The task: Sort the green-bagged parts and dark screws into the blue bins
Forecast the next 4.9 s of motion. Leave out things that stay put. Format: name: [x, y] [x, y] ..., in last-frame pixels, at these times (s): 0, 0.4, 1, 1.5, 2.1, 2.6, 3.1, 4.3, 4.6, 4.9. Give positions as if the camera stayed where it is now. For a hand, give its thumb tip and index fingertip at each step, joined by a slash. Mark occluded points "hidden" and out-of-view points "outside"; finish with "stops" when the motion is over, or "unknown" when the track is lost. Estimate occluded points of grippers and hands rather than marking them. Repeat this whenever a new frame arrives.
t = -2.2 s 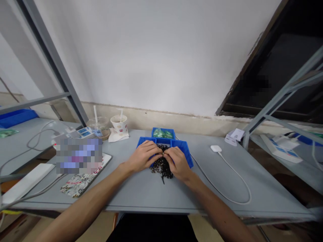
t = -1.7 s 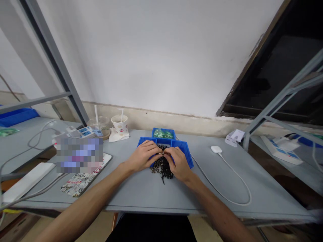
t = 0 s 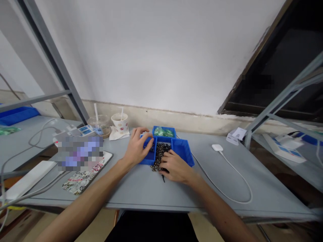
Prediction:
small dark screw: hidden [158, 169] [163, 153] stops
left hand: [152, 139]/[152, 138] [155, 143]/[157, 142] [162, 155]/[162, 155] stops
right hand: [159, 173]/[162, 171] [158, 171]/[160, 170] [165, 154]/[162, 153] [166, 153]/[162, 152] [165, 152]/[163, 153] stops

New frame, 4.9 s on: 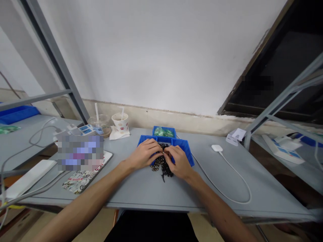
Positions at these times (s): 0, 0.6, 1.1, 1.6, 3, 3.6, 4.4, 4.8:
small dark screw: [163, 152] [159, 144] hidden hidden hidden hidden hidden hidden
small dark screw: hidden hidden hidden hidden [161, 158] [159, 160] [163, 151] [163, 151]
left hand: [162, 154]/[162, 153] [159, 145]/[158, 145] [151, 143]/[154, 142] [154, 143]/[157, 143] [157, 147]/[161, 143] [159, 151]/[162, 150] [160, 151]/[163, 150] [162, 154]/[163, 152]
right hand: [166, 153]/[163, 155] [160, 160]/[160, 162] [157, 171]/[158, 172] [157, 169]/[157, 169] [163, 159]/[161, 160] [160, 162]/[160, 164] [165, 152]/[163, 155] [165, 153]/[163, 156]

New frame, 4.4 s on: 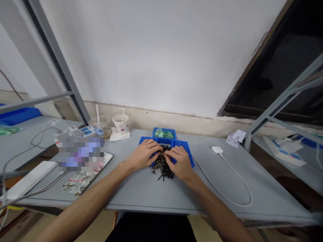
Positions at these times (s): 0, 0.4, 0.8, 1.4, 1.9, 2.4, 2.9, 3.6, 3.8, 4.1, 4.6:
left hand: [160, 153]/[163, 152] [162, 156]/[163, 154] [160, 154]/[162, 154] [163, 154]/[162, 154] [162, 155]/[162, 155] [162, 155]/[162, 155] [163, 156]/[161, 156] [163, 155]/[162, 156] [163, 156]/[163, 157] [163, 157]/[163, 157] [154, 142]/[151, 145]
right hand: [165, 154]/[163, 156] [165, 154]/[163, 158] [164, 154]/[163, 155] [165, 154]/[163, 155] [166, 154]/[163, 154] [167, 154]/[164, 154] [166, 155]/[164, 156] [166, 155]/[163, 154] [166, 155]/[163, 155] [166, 154]/[163, 157] [161, 164]/[163, 168]

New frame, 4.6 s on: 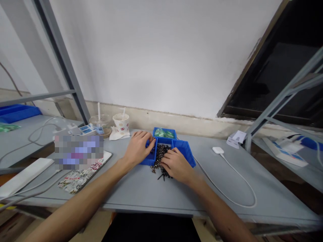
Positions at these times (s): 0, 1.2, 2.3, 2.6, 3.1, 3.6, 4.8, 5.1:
left hand: [155, 140]/[151, 142] [154, 139]/[158, 138] [152, 137]/[154, 134] [152, 161]/[155, 159] [151, 191]/[157, 178] [151, 180]/[159, 180] [160, 156]/[161, 156] [159, 155]/[160, 155]
right hand: [161, 163]/[163, 166] [175, 142]/[172, 140] [176, 139]/[174, 134] [178, 173]/[177, 173] [172, 181]/[172, 181] [167, 179]/[166, 181] [165, 153]/[162, 154] [164, 154]/[162, 153]

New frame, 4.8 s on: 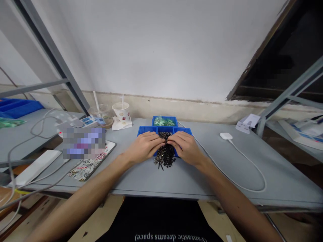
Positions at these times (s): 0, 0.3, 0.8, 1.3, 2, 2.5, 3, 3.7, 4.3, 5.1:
small dark screw: hidden hidden hidden hidden hidden hidden hidden [159, 158] [165, 144] [165, 140]
right hand: [169, 141]/[166, 142] [168, 142]/[166, 142] [167, 143]/[166, 144] [166, 144]/[165, 143] [186, 129]/[185, 131] [163, 157]/[165, 160] [163, 166]/[162, 167] [161, 161]/[163, 164] [167, 144]/[164, 146] [167, 141]/[164, 142]

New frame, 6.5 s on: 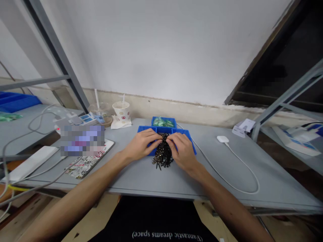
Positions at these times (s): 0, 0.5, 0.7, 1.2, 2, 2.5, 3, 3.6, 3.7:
left hand: [161, 142]/[164, 141] [161, 142]/[164, 141] [161, 143]/[164, 142] [161, 142]/[164, 143] [161, 142]/[164, 142] [161, 142]/[163, 143] [162, 141]/[164, 145] [165, 146]/[164, 154] [165, 146]/[164, 155]

